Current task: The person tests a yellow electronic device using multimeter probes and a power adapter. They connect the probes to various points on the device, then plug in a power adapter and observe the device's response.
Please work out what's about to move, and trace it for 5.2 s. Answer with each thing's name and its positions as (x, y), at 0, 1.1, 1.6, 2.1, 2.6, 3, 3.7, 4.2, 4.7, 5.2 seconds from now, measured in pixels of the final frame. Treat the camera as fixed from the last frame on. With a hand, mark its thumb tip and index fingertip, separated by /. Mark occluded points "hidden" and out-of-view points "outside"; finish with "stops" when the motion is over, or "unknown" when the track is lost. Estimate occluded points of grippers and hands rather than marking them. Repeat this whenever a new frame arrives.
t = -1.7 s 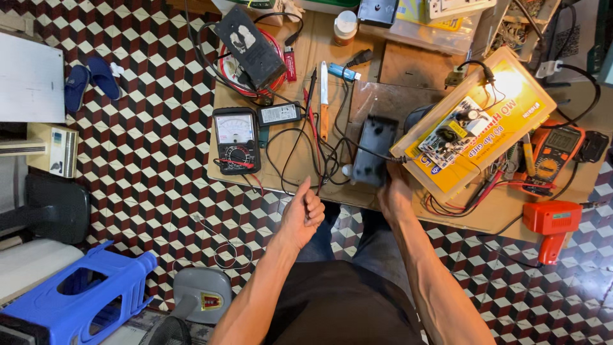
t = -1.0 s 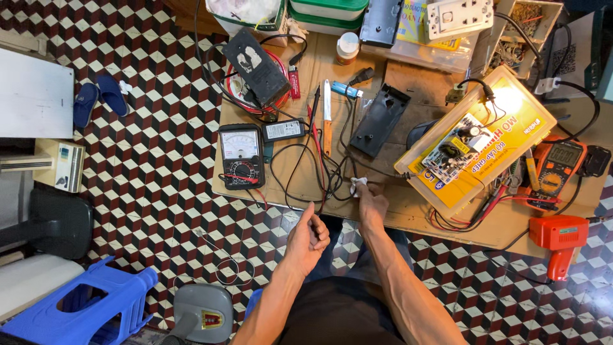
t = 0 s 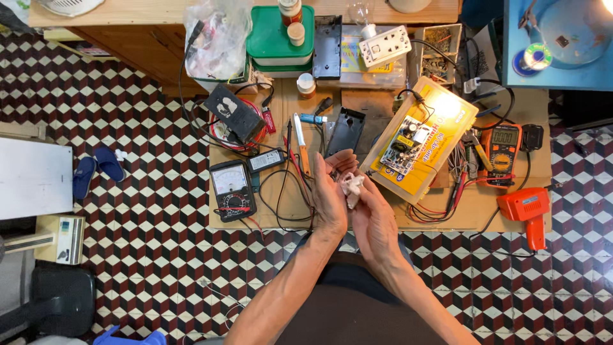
crumpled white tissue: (351, 187) hidden hidden (395, 160) (391, 166) (431, 166) (479, 171) (547, 134) hidden hidden
left hand: (315, 158)/(347, 155) (392, 170)/(362, 113) (415, 165)/(388, 107) (376, 179)/(376, 129) (385, 170)/(384, 155) (415, 159)/(415, 154) (453, 170)/(463, 153) (508, 148)/(520, 125) (549, 47)/(547, 39) (522, 51)/(518, 44)
right hand: (364, 192)/(355, 172) (379, 165)/(357, 147) (393, 157)/(371, 139) (400, 155)/(381, 141) (397, 160)/(373, 151) (433, 161)/(409, 153) (469, 165)/(445, 158) (523, 135)/(495, 132) (549, 61)/(523, 74) (563, 55)/(556, 52)

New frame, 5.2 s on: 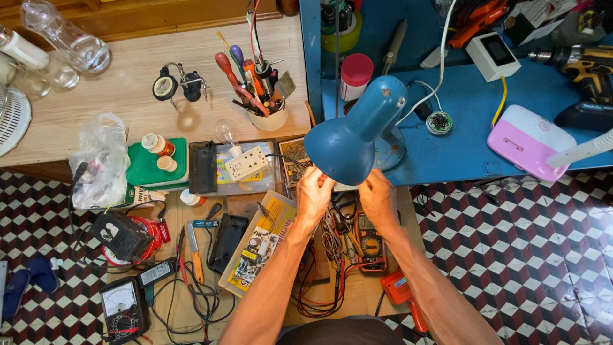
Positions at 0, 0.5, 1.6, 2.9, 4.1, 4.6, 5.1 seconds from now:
black power adapter with cable: (157, 273) (157, 273) (157, 273) (157, 273) (172, 284) (182, 293) (163, 305)
left hand: (335, 174)/(334, 168) (342, 171)/(344, 169) (357, 167)/(347, 159) (173, 268)/(176, 251) (178, 297)/(168, 283) (192, 302)/(180, 294) (199, 295)/(197, 280)
right hand: (361, 176)/(359, 173) (368, 169)/(363, 165) (363, 177)/(365, 167) (205, 271)/(200, 261) (240, 320)/(248, 306) (227, 323)/(232, 313) (265, 279)/(271, 275)

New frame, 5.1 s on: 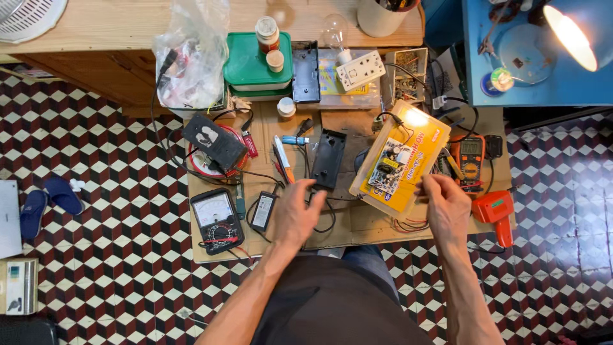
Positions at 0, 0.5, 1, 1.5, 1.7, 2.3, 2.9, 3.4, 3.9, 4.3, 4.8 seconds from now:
black power adapter with cable: (262, 211) (262, 211) (262, 211) (262, 206) (261, 205) (260, 200) (185, 189) (153, 155) (205, 119) (293, 118) (363, 118)
circuit board with wires: (390, 168) (386, 161) (303, 159) (274, 152) (276, 143) stops
left hand: (322, 197)/(310, 184) (397, 184)/(370, 151) (306, 180)/(277, 154) (274, 165)/(253, 140) (251, 170)/(244, 161) (265, 211)/(250, 205) (220, 193)/(163, 168) (170, 160)/(102, 130) (194, 124)/(179, 113) (278, 122)/(263, 100) (351, 139)/(325, 101)
right hand: (429, 178)/(422, 177) (391, 122)/(402, 119) (312, 124)/(319, 123) (296, 131)/(294, 128) (304, 162)/(302, 159) (321, 217)/(321, 211) (282, 200)/(286, 165) (294, 114)/(276, 125) (411, 96)/(380, 113) (448, 111)/(412, 123) (549, 118)/(509, 136)

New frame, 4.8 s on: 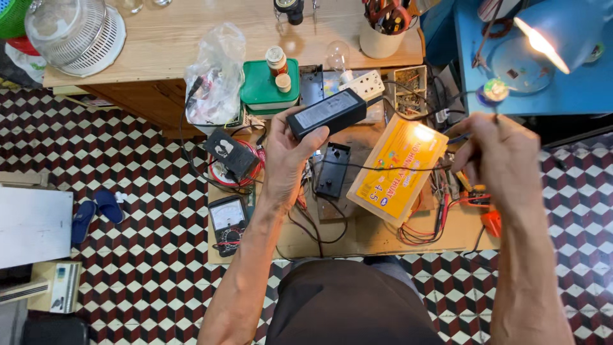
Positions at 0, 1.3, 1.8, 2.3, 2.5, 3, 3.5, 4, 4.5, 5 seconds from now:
black power adapter with cable: (328, 114) (523, 150) (468, 177) (412, 156) stops
left hand: (322, 132)/(307, 108) (259, 166)/(261, 188) (459, 234)/(454, 233) (429, 195)/(434, 200) (430, 190)/(437, 196) (445, 189)/(446, 192) (448, 192)/(446, 196) (457, 203)/(451, 196) (432, 204)/(422, 193) (437, 209)/(425, 195)
right hand: (487, 114)/(464, 134) (497, 153)/(494, 146) (468, 184)/(459, 168) (415, 153)/(409, 148) (456, 145)/(449, 139) (466, 207)/(456, 215) (469, 214)/(457, 218) (456, 217)/(456, 212) (446, 205)/(444, 212) (444, 209)/(445, 215)

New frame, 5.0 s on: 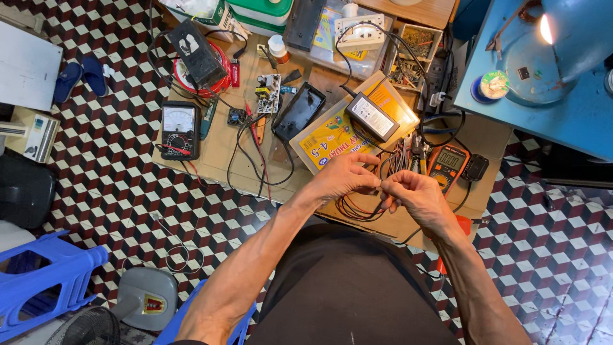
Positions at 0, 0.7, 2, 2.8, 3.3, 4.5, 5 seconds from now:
left hand: (377, 181)/(378, 162) (378, 182)/(388, 166) (384, 182)/(390, 166) (395, 166)/(396, 158) (400, 167)/(401, 161) (410, 174)/(411, 171) (408, 192)/(405, 189)
right hand: (387, 184)/(386, 190) (394, 184)/(388, 190) (393, 179)/(393, 175) (463, 157)/(469, 147) (408, 174)/(416, 162) (431, 176)/(417, 179) (419, 200)/(418, 193)

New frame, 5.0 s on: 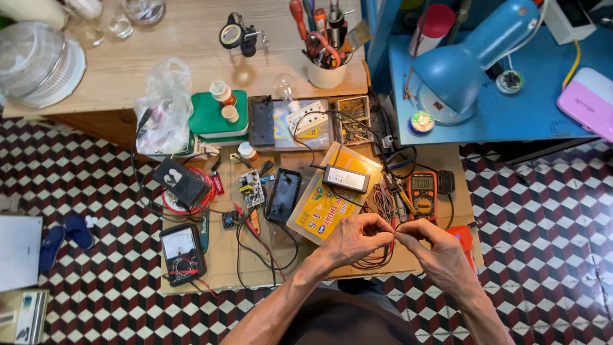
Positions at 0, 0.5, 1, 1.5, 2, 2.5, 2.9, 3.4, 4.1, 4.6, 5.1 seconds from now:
black power adapter with cable: (346, 178) (355, 175) (356, 147) (358, 187) (384, 181) hidden hidden hidden hidden hidden hidden
left hand: (389, 237)/(387, 236) (359, 202)/(362, 171) (354, 165)/(351, 134) (340, 198)/(350, 172) (446, 237)/(454, 231) outside outside outside outside outside unknown
right hand: (403, 240)/(400, 234) (413, 248)/(409, 251) (581, 260)/(571, 261) (460, 226)/(475, 216) (482, 264)/(510, 250) outside outside outside outside unknown

